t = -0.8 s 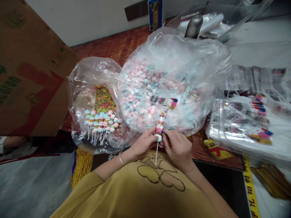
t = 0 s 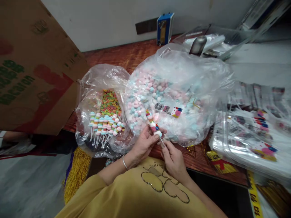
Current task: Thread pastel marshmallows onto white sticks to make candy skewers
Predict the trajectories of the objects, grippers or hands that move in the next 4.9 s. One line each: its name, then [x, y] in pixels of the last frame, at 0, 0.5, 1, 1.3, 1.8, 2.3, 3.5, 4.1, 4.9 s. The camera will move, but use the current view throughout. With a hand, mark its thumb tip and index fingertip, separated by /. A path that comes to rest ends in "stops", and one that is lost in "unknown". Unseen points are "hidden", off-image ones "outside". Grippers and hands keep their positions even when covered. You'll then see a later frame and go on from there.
pastel marshmallow skewer: [156, 129] [156, 129] [161, 127] [159, 124] [165, 122] [163, 125] [157, 130] [163, 132] [182, 140]
clear printed candy wrapper: [151, 121] [152, 122] [159, 123] [158, 121] [164, 120] [162, 123] [157, 129] [163, 131] [184, 139]
gold twist tie: hidden hidden hidden hidden hidden hidden [192, 149] [195, 146] [175, 146]
left hand: [157, 132]/[155, 125] [151, 108]/[153, 108] [164, 121]/[164, 118] [161, 119]/[163, 115] [173, 136]/[179, 131] [172, 135]/[174, 134] [160, 142]/[159, 141] [157, 138]/[157, 140] [164, 145]/[170, 141]
right hand: [162, 146]/[158, 146] [163, 143]/[162, 142] [165, 139]/[163, 140] [166, 142]/[161, 141] [171, 144]/[166, 143] [171, 143]/[168, 143] [196, 155]/[194, 153] [202, 150]/[201, 150] [176, 147]/[176, 148]

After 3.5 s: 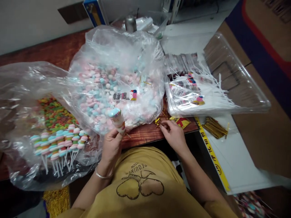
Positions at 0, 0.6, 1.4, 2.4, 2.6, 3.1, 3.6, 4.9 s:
pastel marshmallow skewer: [118, 121] [126, 120] [143, 119] [133, 113] [134, 114] [137, 112] [134, 110] [95, 175]
clear printed candy wrapper: [118, 119] [126, 119] [144, 117] [134, 111] [135, 112] [138, 110] [134, 107] [96, 179]
gold twist tie: [158, 123] [157, 119] [139, 127] [133, 125] [133, 126] [135, 124] [133, 122] hidden
left hand: [124, 131]/[125, 130] [122, 128]/[124, 131] [130, 131]/[134, 125] [132, 124]/[132, 124] [132, 124]/[132, 123] [132, 125]/[137, 122] [132, 123]/[138, 121] [88, 145]/outside
right hand: [162, 126]/[161, 125] [162, 120]/[163, 120] [140, 128]/[141, 129] [137, 126]/[133, 125] [137, 126]/[134, 129] [137, 125]/[138, 129] [135, 124]/[135, 126] [97, 148]/[100, 150]

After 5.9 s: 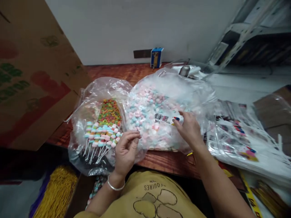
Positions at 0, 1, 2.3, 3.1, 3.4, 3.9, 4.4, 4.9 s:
clear printed candy wrapper: [167, 119] [171, 131] [170, 142] [164, 141] [135, 149] [70, 176] [104, 142] [123, 137]
pastel marshmallow skewer with pink end: hidden hidden hidden hidden hidden [109, 139] [119, 141] [143, 142]
left hand: [136, 140]/[139, 138] [174, 131]/[171, 128] [171, 139]/[166, 138] [160, 134]/[160, 138] [125, 143]/[129, 147] [52, 174]/[66, 174] [98, 140]/[100, 145] [119, 132]/[120, 137]
right hand: [174, 120]/[175, 114] [182, 134]/[179, 135] [177, 146]/[173, 144] [175, 151]/[176, 146] [160, 144]/[158, 139] [100, 148]/[102, 153] [137, 150]/[133, 147] [169, 155]/[161, 148]

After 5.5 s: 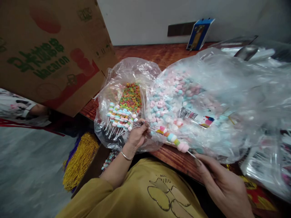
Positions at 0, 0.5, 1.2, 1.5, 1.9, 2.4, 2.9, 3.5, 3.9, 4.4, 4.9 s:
clear printed candy wrapper: [150, 127] [152, 123] [161, 126] [165, 126] [168, 123] [170, 123] [173, 122] [174, 126] [179, 124] [183, 125] [185, 127]
pastel marshmallow skewer with pink end: [171, 138] [167, 139] [170, 140] [172, 140] [178, 137] [180, 138] [181, 138] [183, 139] [185, 139] [188, 140] [189, 140]
left hand: [149, 123]/[144, 124] [156, 118]/[154, 117] [170, 120]/[166, 122] [174, 120]/[174, 124] [172, 117]/[174, 116] [178, 118]/[177, 124] [176, 117]/[177, 116] [173, 118]/[182, 127] [185, 124]/[186, 129] [187, 127]/[190, 134] [193, 127]/[191, 129]
right hand: [197, 164]/[192, 159] [183, 162]/[173, 162] [183, 160]/[172, 160] [180, 160]/[177, 155] [188, 158]/[179, 159] [188, 160]/[183, 156] [191, 158]/[183, 158] [197, 158]/[186, 159] [194, 160]/[185, 156] [198, 158]/[190, 162] [194, 160]/[192, 156]

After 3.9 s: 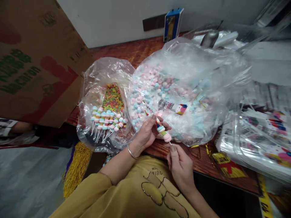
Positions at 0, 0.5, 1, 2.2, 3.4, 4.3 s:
clear printed candy wrapper: [152, 116] [155, 117] [156, 118] [152, 116] [155, 119] [159, 122]
left hand: [156, 115]/[161, 120] [157, 118]/[163, 124] [162, 117]/[163, 119] [158, 109]/[160, 117] [161, 112]/[162, 113] [163, 114]/[163, 118]

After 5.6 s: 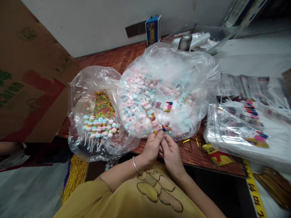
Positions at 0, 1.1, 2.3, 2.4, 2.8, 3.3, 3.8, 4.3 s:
clear printed candy wrapper: [153, 118] [151, 119] [146, 117] [151, 121] [160, 132] [168, 126] [167, 118] [164, 116]
pastel marshmallow skewer with pink end: [154, 121] [152, 121] [146, 119] [151, 123] [159, 132] [167, 127] [166, 120] [163, 118]
gold twist tie: [186, 141] [186, 141] [186, 141] [185, 142] [182, 150] [158, 135] [160, 132] [157, 131]
left hand: [164, 132]/[168, 132] [161, 139]/[163, 137] [153, 131]/[151, 133] [154, 134]/[153, 136] [146, 135]/[151, 134] [151, 136]/[156, 131] [159, 132]/[159, 133] [157, 130]/[158, 129]
right hand: [160, 137]/[158, 142] [161, 137]/[161, 147] [189, 149]/[187, 149] [185, 145]/[184, 144] [183, 149]/[183, 149] [161, 137]/[161, 136] [162, 131]/[163, 132] [160, 136]/[156, 132]

